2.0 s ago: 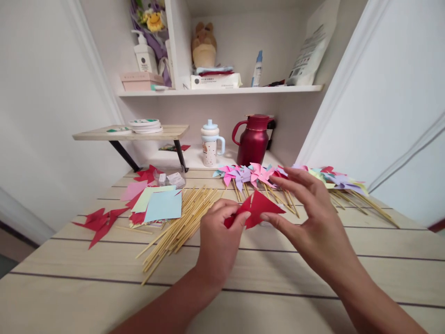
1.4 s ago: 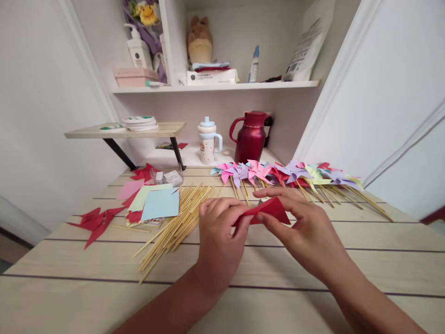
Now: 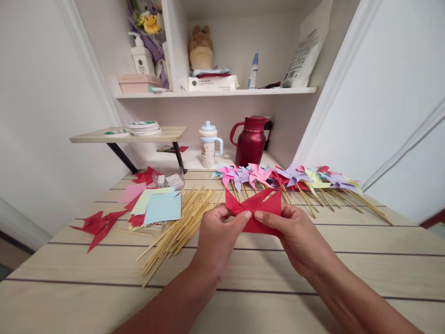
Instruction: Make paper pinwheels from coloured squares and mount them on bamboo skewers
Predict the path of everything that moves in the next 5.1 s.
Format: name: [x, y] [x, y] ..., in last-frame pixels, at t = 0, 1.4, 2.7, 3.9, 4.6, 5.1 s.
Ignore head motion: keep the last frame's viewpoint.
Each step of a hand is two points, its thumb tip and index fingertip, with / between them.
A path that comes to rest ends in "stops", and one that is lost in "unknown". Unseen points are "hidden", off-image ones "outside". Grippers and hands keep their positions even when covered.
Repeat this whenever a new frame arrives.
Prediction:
red paper pinwheel: [253, 212] [244, 211] [245, 213] [251, 217] [257, 215] [259, 210]
left hand: [253, 211]/[250, 211] [243, 207]/[245, 206] [249, 211]/[248, 212] [245, 216]/[249, 220] [256, 215]/[248, 195] [258, 214]/[254, 202]
right hand: [254, 212]/[250, 210] [256, 219]/[253, 215] [253, 217]/[264, 228] [256, 214]/[252, 192] [256, 216]/[253, 217] [258, 210]/[258, 211]

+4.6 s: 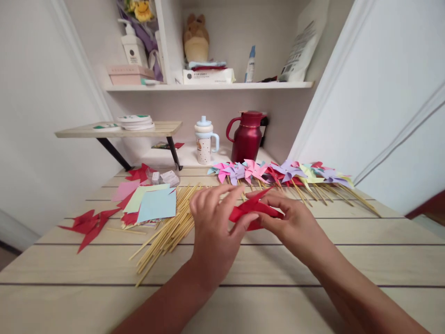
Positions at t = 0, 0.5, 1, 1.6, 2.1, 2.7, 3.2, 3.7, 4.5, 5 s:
red paper pinwheel: [253, 211] [255, 205] [250, 209] [235, 209] [236, 210] [236, 209] [244, 213] [241, 212] stops
left hand: [252, 211]/[245, 190] [255, 210]/[250, 197] [252, 208]/[247, 205] [233, 206]/[232, 212] [236, 206]/[232, 210] [238, 206]/[234, 210] [245, 211]/[244, 212] [244, 209]/[242, 211] [240, 206]/[236, 210] [243, 207]/[243, 207]
right hand: [253, 211]/[249, 213] [254, 205]/[254, 207] [250, 211]/[251, 210] [262, 198]/[260, 186] [257, 209]/[253, 206] [253, 221]/[246, 215] [249, 220]/[254, 226] [249, 215]/[246, 218] [256, 224]/[248, 219] [250, 219]/[260, 228]

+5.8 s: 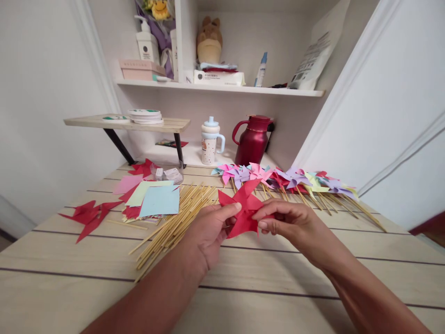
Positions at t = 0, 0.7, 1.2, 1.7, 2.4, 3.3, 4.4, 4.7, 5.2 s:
red paper pinwheel: [243, 208] [246, 211] [245, 208] [246, 207] [249, 209] [256, 204] [250, 209] [250, 210] [251, 213]
left hand: [246, 204]/[241, 211] [249, 210]/[247, 217] [249, 206]/[248, 213] [248, 207]/[248, 208] [252, 208]/[250, 207] [251, 202]/[246, 202] [252, 207]/[251, 211] [253, 209]/[250, 211] [257, 210]/[251, 211]
right hand: [257, 222]/[255, 222] [256, 208]/[257, 216] [255, 211]/[260, 218] [261, 205]/[259, 198] [254, 212]/[252, 206] [260, 208]/[264, 214] [253, 214]/[257, 218] stops

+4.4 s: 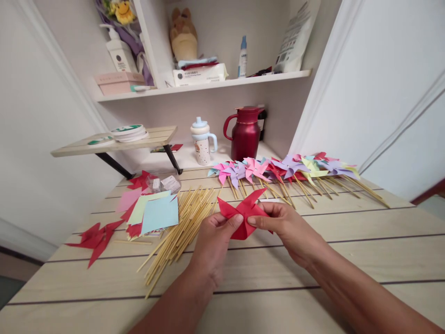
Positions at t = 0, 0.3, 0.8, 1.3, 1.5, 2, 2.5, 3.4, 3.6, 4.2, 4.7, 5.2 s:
red paper pinwheel: [244, 214] [244, 216] [245, 218] [235, 213] [230, 213] [232, 210] [229, 207] [225, 206] [226, 207] stops
left hand: [245, 213]/[247, 215] [246, 214]/[246, 215] [250, 215]/[246, 215] [236, 211]/[234, 214] [232, 211]/[227, 217] [233, 211]/[229, 216] [230, 207]/[227, 212] [227, 207]/[222, 213] [228, 207]/[223, 213] [230, 208]/[224, 212] stops
right hand: [247, 219]/[252, 223] [246, 220]/[250, 225] [247, 220]/[249, 224] [246, 214]/[246, 207] [258, 197]/[253, 194] [300, 176]/[291, 180] [282, 187]/[281, 190] [269, 210]/[265, 213] [269, 210]/[264, 214] [271, 204]/[269, 209] [270, 211]/[266, 215] [272, 203]/[270, 209]

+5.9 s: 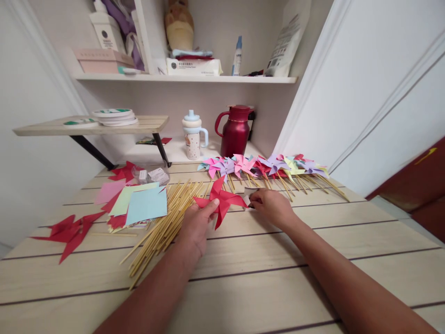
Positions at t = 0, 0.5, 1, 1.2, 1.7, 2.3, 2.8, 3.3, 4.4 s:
red paper pinwheel: [220, 199] [220, 199] [221, 199] [221, 200] [223, 201] [216, 197] [220, 198] [220, 198] [211, 195]
small metal thumbtack: hidden hidden hidden hidden [260, 195] [235, 237] [233, 237] [242, 246] [242, 246]
left hand: [222, 200]/[217, 204] [222, 201]/[218, 204] [222, 201]/[219, 205] [222, 201]/[219, 205] [224, 202]/[220, 204] [219, 197]/[214, 199] [223, 199]/[218, 203] [223, 199]/[218, 204] [211, 196]/[208, 200]
right hand: [254, 203]/[251, 208] [257, 196]/[257, 203] [257, 197]/[258, 202] [258, 197]/[258, 203] [261, 194]/[261, 199] [239, 235]/[236, 240] [233, 234]/[233, 230] [233, 228]/[231, 229] [239, 233]/[236, 235]

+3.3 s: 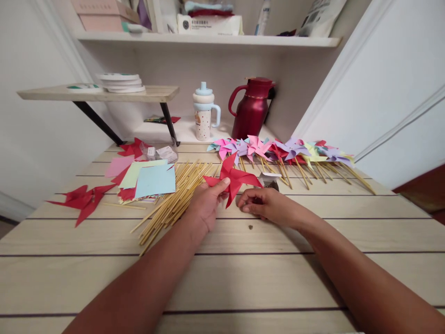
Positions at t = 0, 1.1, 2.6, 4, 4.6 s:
red paper pinwheel: [231, 178] [221, 175] [225, 176] [234, 175] [232, 175]
small metal thumbtack: [250, 227] [250, 227] [245, 228] [240, 183] [239, 183]
left hand: [235, 179]/[228, 184] [221, 176]/[218, 180] [225, 178]/[222, 184] [233, 175]/[230, 175] [231, 175]/[227, 175]
right hand: [242, 209]/[240, 210] [248, 215]/[245, 217] [246, 227]/[249, 231] [241, 182]/[242, 186] [241, 182]/[243, 187]

